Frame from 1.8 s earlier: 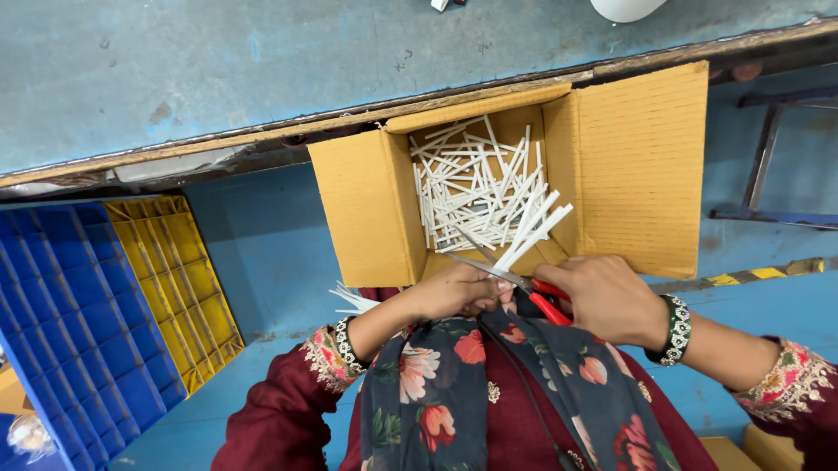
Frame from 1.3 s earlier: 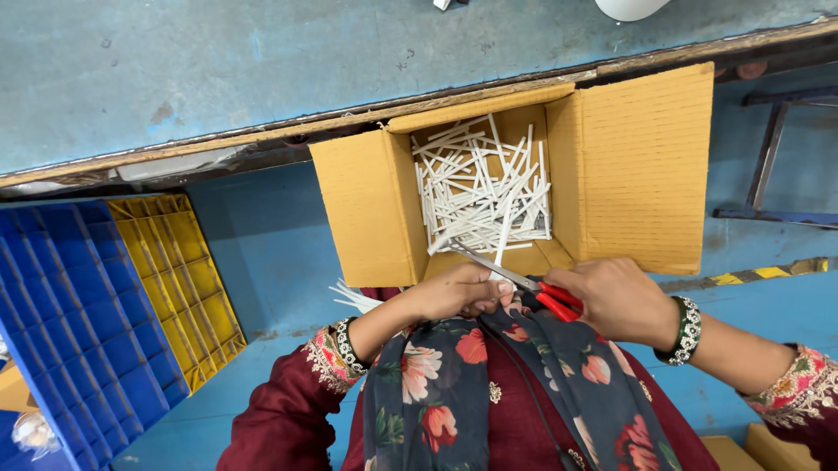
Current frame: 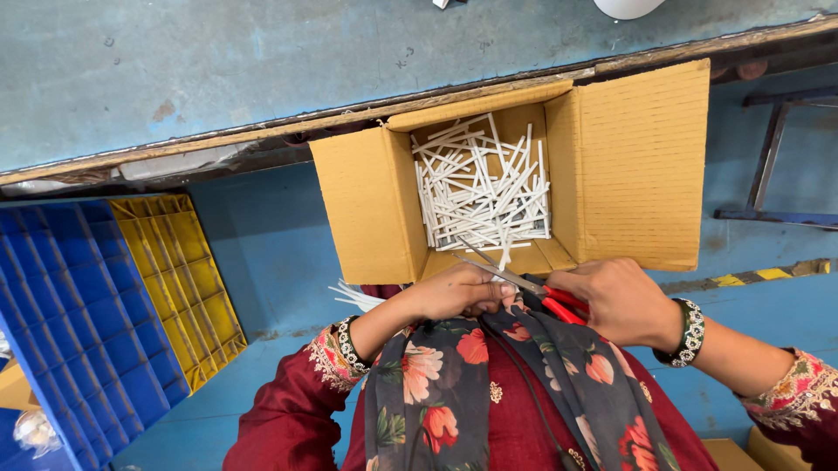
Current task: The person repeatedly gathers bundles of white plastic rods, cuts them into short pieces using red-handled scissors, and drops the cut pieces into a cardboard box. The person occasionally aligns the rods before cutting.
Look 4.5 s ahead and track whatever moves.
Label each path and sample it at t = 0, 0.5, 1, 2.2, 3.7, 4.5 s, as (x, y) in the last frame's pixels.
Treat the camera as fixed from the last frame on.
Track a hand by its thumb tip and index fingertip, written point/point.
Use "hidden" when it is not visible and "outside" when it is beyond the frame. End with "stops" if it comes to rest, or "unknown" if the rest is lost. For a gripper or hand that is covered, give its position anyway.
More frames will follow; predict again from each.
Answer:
red-handled scissors: (538, 289) (579, 284) outside outside stops
bundle of long white rods: (490, 281) (484, 264) (465, 219) (450, 217) (474, 199) (442, 239)
left hand: (508, 288)/(502, 313) (496, 270)/(496, 287) (477, 220)/(481, 237) (464, 215)/(469, 226) (485, 197)/(500, 197) (486, 186)/(509, 181)
right hand: (554, 328)/(551, 290) (574, 311)/(557, 274) (521, 7)/outside outside (476, 230)/(472, 210) (463, 204)/(462, 204)

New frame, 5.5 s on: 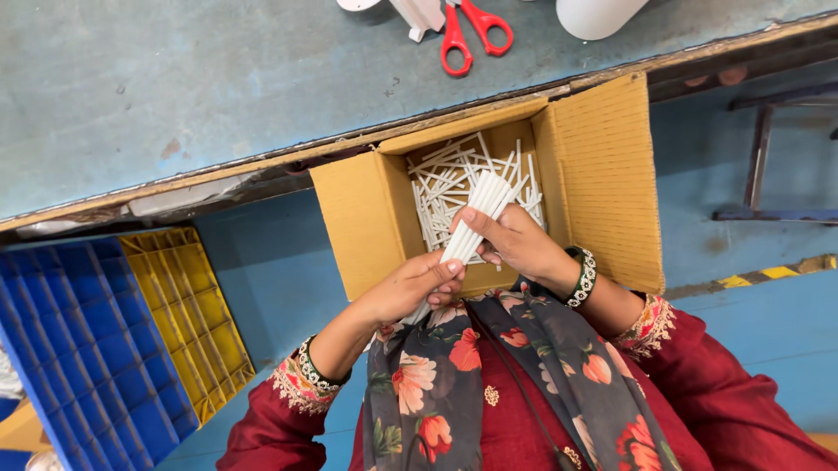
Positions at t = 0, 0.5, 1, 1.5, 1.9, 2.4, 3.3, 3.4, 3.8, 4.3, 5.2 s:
red-handled scissors: (462, 10) (462, 10) (462, 10) outside outside (630, 75) (506, 278) (506, 276) (511, 271) (510, 278) (513, 279)
bundle of long white rods: (454, 255) (446, 244) (469, 246) (462, 236) (461, 238) (453, 239) (463, 261) (462, 256) (457, 254) (466, 251) (483, 260)
short white rod: hidden (624, 234) outside outside stops
left hand: (455, 263)/(456, 281) (452, 252)/(454, 270) (475, 254)/(477, 263) (468, 247)/(472, 259) (468, 250)/(471, 261) (460, 244)/(467, 255) (470, 266)/(465, 285) (470, 263)/(465, 284) (459, 261)/(475, 270) (470, 259)/(479, 272) (486, 273)/(492, 288)
right hand: (471, 211)/(456, 231) (576, 236)/(578, 235) outside (468, 51)/outside (478, 41)/(505, 8) (596, 187)/(585, 93) (527, 330)/(515, 268) (522, 321)/(517, 267) (528, 304)/(517, 266) (521, 328)/(520, 269) (522, 330)/(527, 271)

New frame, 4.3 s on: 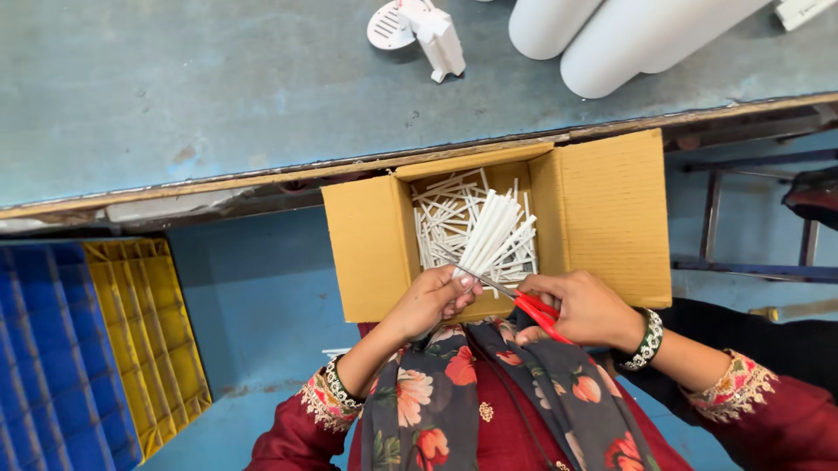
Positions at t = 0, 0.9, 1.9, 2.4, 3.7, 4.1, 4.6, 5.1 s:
red-handled scissors: (515, 296) (517, 296) (517, 304) (519, 310) (486, 27) (484, 36) (489, 42) (486, 68)
bundle of long white rods: (465, 272) (479, 282) (486, 292) (488, 302) (422, 258) (424, 259) (427, 261) (435, 261)
left hand: (469, 280)/(476, 293) (482, 294)/(487, 310) (494, 304)/(496, 323) (497, 307)/(496, 328) (435, 246)/(447, 255) (439, 249)/(450, 258) (441, 250)/(453, 260) (448, 253)/(458, 263)
right hand: (520, 345)/(516, 291) (520, 347)/(523, 293) (520, 356)/(526, 306) (526, 359)/(526, 309) (515, 62)/(526, 50) (522, 47)/(529, 42) (518, 64)/(518, 47) (436, 63)/outside

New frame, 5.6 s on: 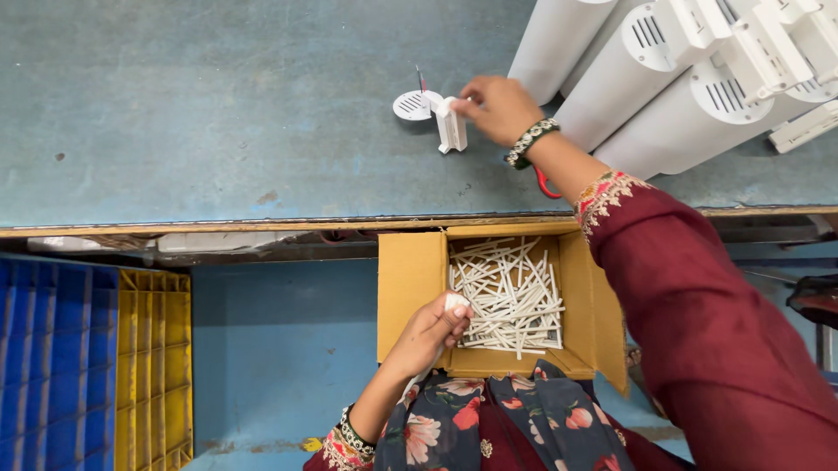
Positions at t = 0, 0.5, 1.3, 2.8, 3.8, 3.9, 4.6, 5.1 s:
bundle of long white rods: (448, 315) (445, 308) (463, 278) (488, 291) (468, 335) (476, 329) (487, 333) (474, 353)
short white rod: hidden (480, 117) (485, 309) hidden hidden hidden hidden hidden
left hand: (460, 308)/(469, 317) (456, 300)/(467, 308) (474, 269)/(485, 275) (502, 291)/(508, 295) (475, 310)/(484, 305) (475, 326)/(482, 336) (491, 336)/(500, 356) (495, 342)/(498, 361)
right hand: (450, 107)/(464, 102) (496, 143)/(505, 141) (489, 335)/(487, 330) (480, 338)/(478, 317) (501, 293)/(496, 319) (503, 289)/(498, 315) (514, 289)/(513, 317) (518, 296)/(520, 325)

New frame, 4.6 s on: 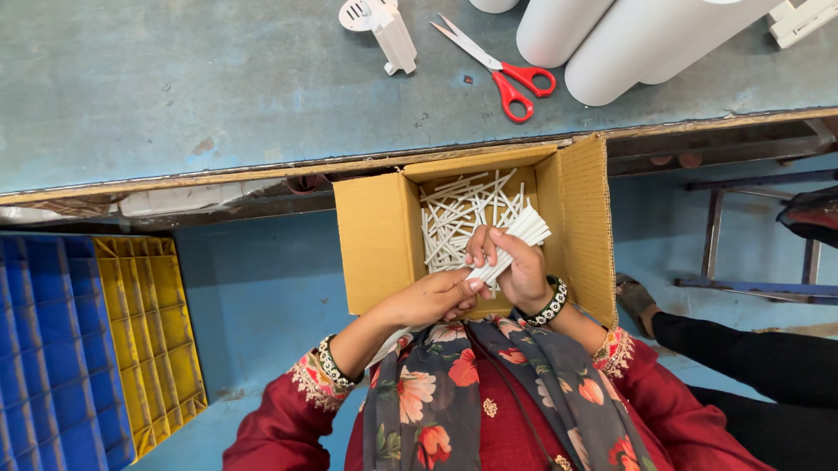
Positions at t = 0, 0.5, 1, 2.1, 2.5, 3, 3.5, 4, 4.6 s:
red-handled scissors: (501, 69) (501, 69) (501, 69) (501, 69) (501, 69) (501, 69) (501, 69) (525, 62) (723, 16)
bundle of long white rods: (471, 279) (458, 300) (472, 280) (428, 259) (425, 253) (423, 251) (430, 252) (430, 243) (430, 244)
left hand: (476, 281)/(485, 300) (480, 288)/(483, 306) (482, 287)/(476, 303) (437, 252)/(442, 267) (433, 251)/(440, 264) (430, 252)/(438, 264) (438, 252)/(446, 265) (438, 245)/(443, 258) (439, 243)/(445, 256)
right hand: (499, 231)/(498, 260) (503, 238)/(506, 269) (505, 231)/(492, 258) (614, 146)/(589, 155) (495, 197)/(493, 193) (467, 219)/(459, 213) (488, 57)/(488, 46) (538, 105)/(546, 80) (713, 102)/(668, 27)

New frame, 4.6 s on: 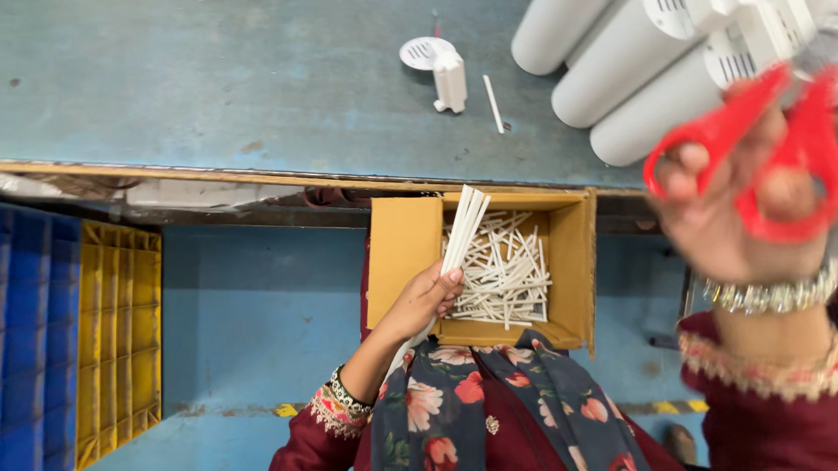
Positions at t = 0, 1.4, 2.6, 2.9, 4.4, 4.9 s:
red-handled scissors: (773, 131) (525, 300) (519, 339) (523, 340) (522, 333) (524, 343)
bundle of long white rods: (448, 272) (446, 281) (473, 314) (472, 315) (489, 327) (482, 330)
left hand: (457, 272)/(459, 285) (457, 280)/(455, 297) (481, 315)/(476, 337) (477, 318)/(482, 333) (498, 332)/(488, 355) (497, 334)/(487, 357)
right hand: (740, 190)/(706, 122) (528, 342)/(516, 311) (529, 377)/(521, 335) (529, 379)/(524, 336) (517, 391)/(520, 335) (521, 394)/(521, 349)

